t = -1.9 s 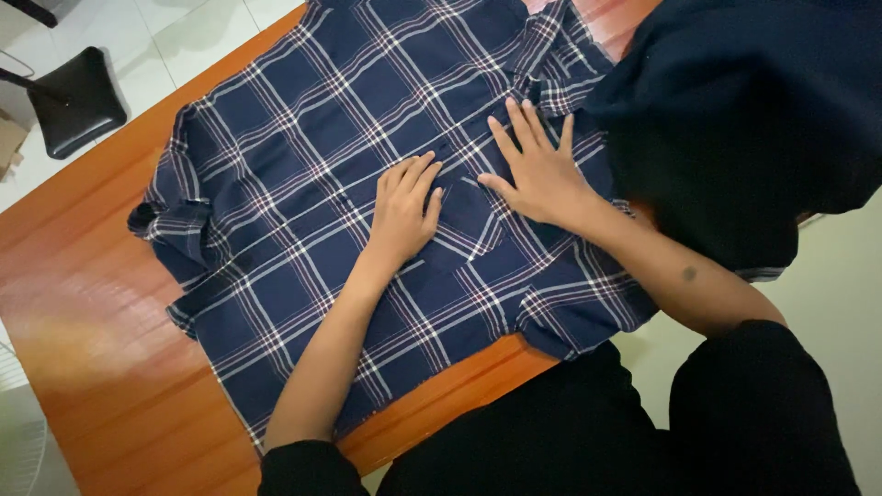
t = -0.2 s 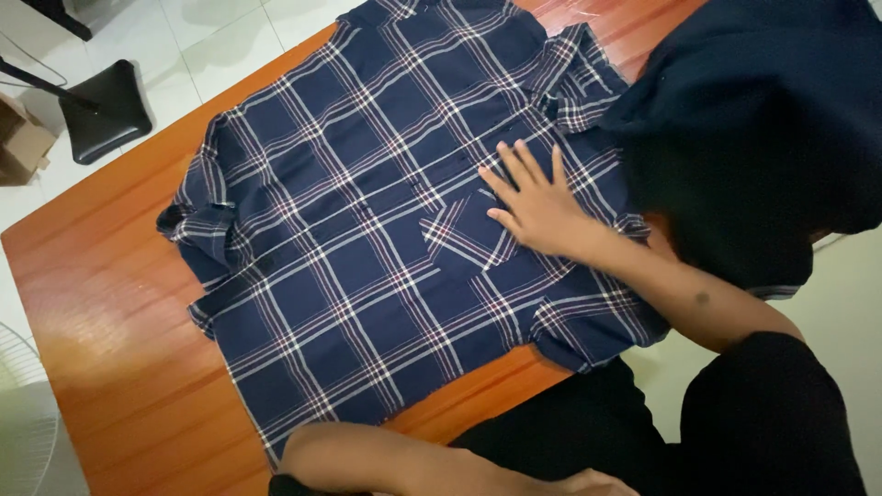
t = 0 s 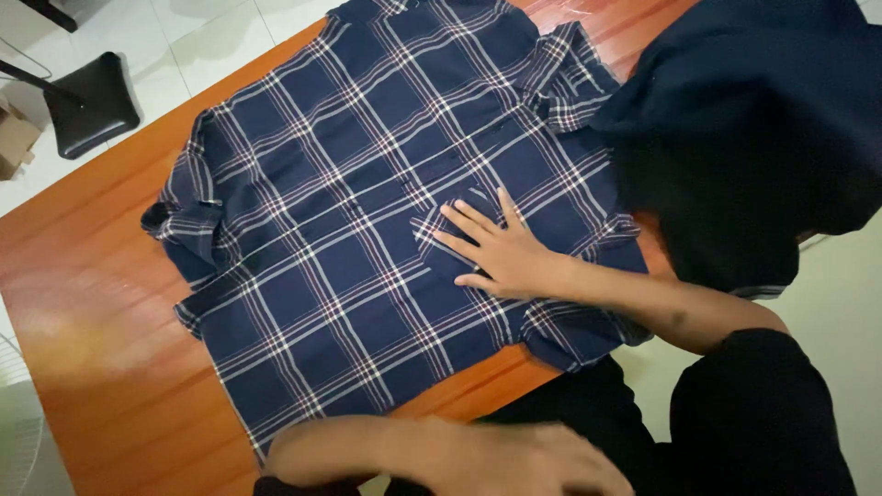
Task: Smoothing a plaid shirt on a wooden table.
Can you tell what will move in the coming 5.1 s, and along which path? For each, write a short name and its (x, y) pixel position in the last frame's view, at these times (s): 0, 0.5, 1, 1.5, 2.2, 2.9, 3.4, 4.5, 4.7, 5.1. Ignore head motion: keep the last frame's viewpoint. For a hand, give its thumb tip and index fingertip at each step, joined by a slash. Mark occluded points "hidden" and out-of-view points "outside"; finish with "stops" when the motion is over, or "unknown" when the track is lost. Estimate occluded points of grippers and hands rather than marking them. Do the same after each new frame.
left hand: outside (435, 199)/(441, 162) stops
right hand: (459, 270)/(439, 227) (460, 251)/(457, 191) (461, 237)/(462, 182) (486, 192)/(492, 140) (467, 234)/(460, 187) (460, 234)/(456, 183) (460, 245)/(455, 191) (471, 205)/(476, 154) (471, 205)/(482, 151) (482, 195)/(491, 142)

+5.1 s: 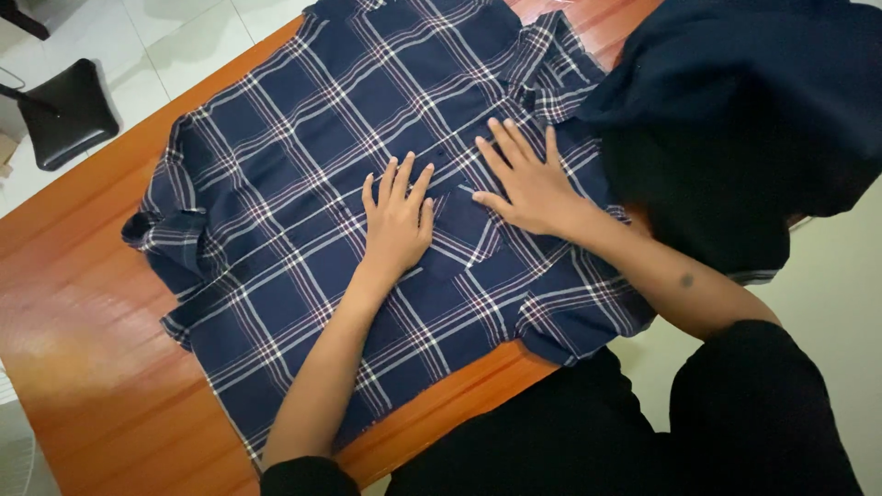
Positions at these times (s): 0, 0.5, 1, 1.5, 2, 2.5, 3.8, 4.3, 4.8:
right hand: (474, 198)/(480, 145) (472, 206)/(475, 152) (474, 203)/(478, 148) (464, 211)/(468, 154) (460, 223)/(459, 168) (455, 234)/(449, 179) (464, 207)/(470, 153) (466, 203)/(476, 148) (467, 197)/(478, 144)

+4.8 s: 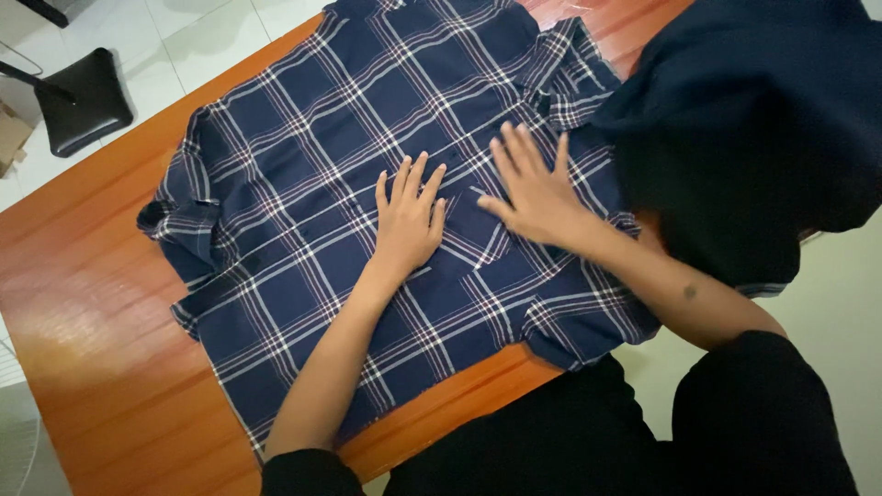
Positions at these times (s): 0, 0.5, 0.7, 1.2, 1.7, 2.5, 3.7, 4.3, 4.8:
left hand: (440, 197)/(445, 166) (441, 199)/(445, 167) (441, 199)/(445, 168) (442, 199)/(446, 168) (442, 200)/(446, 167) (443, 200)/(447, 169) (502, 272)/(500, 229) (318, 298)/(274, 278) (340, 271)/(306, 242)
right hand: (480, 200)/(493, 149) (486, 192)/(497, 140) (462, 249)/(459, 193) (462, 249)/(460, 193) (462, 241)/(465, 186) (486, 192)/(497, 141) (483, 201)/(482, 152) (492, 190)/(490, 149) (380, 246)/(370, 197)

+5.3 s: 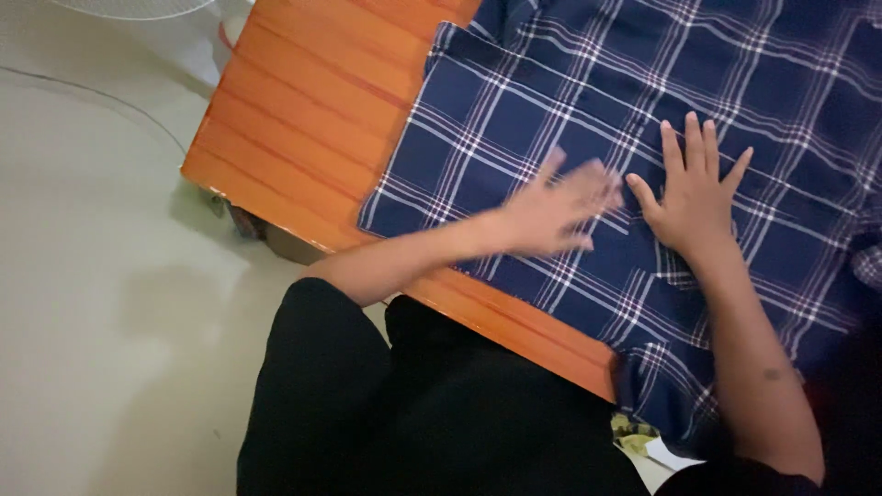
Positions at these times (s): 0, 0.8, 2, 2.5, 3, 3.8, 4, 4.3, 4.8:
left hand: (590, 240)/(614, 194) (583, 218)/(600, 163) (553, 160)/(544, 164) (523, 106)/(517, 102) (458, 71)/(450, 55) (472, 48)/(435, 7) (485, 63)/(435, 49) (470, 64)/(462, 37) (461, 53)/(448, 26)
right hand: (632, 177)/(669, 127) (632, 173)/(644, 152) (656, 208)/(673, 241) (648, 201)/(665, 228) (643, 196)/(666, 224) (627, 192)/(645, 220) (625, 191)/(638, 220) stops

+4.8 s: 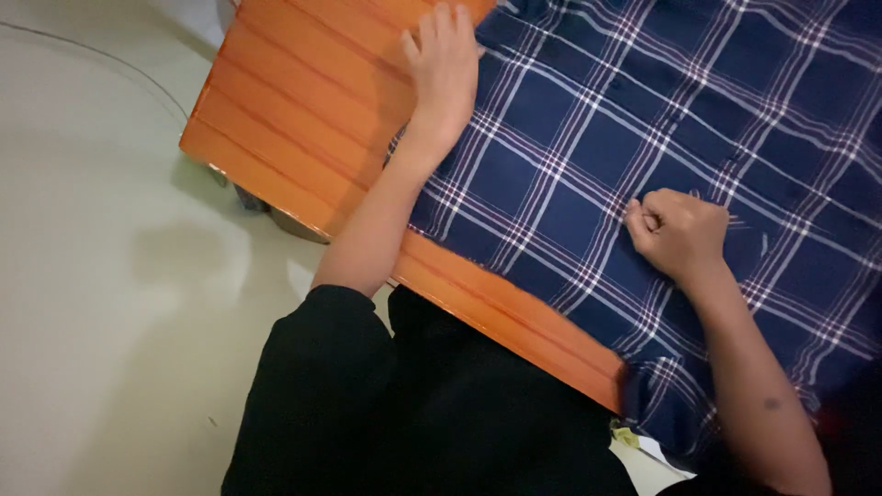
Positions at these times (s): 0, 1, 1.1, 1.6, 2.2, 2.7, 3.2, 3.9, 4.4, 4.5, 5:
left hand: (479, 39)/(467, 9) (599, 178)/(594, 104) (563, 107)/(526, 37) (580, 129)/(559, 62) (576, 129)/(576, 84) (584, 160)/(589, 115) (488, 46)/(437, 28) (489, 45)/(494, 24) (459, 64)/(452, 47) (459, 67)/(453, 39) (617, 208)/(629, 133)

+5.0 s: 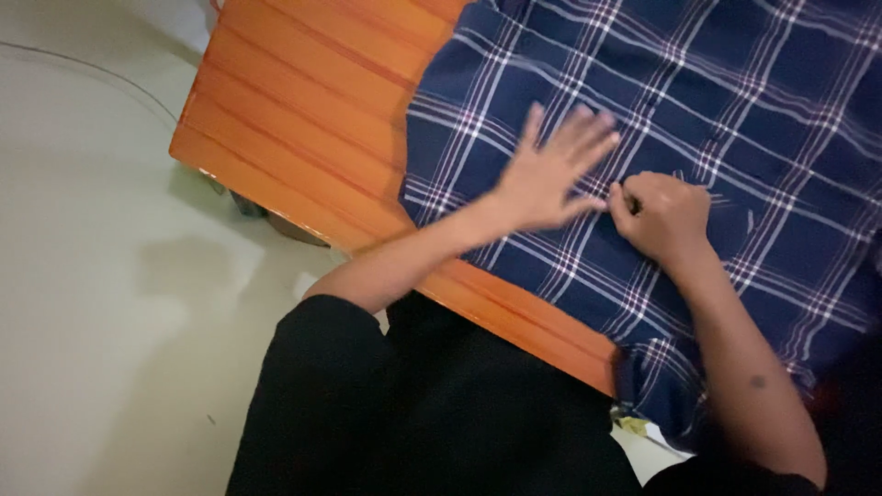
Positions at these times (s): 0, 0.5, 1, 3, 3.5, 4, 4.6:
navy plaid shirt: (661, 99) (669, 100) (667, 102) (656, 138) stops
left hand: (605, 204)/(614, 129) (610, 192)/(619, 120) (517, 74)/(473, 9) (648, 200)/(676, 161) (649, 199)/(675, 164) (637, 175)/(682, 141) (646, 159)/(676, 131)

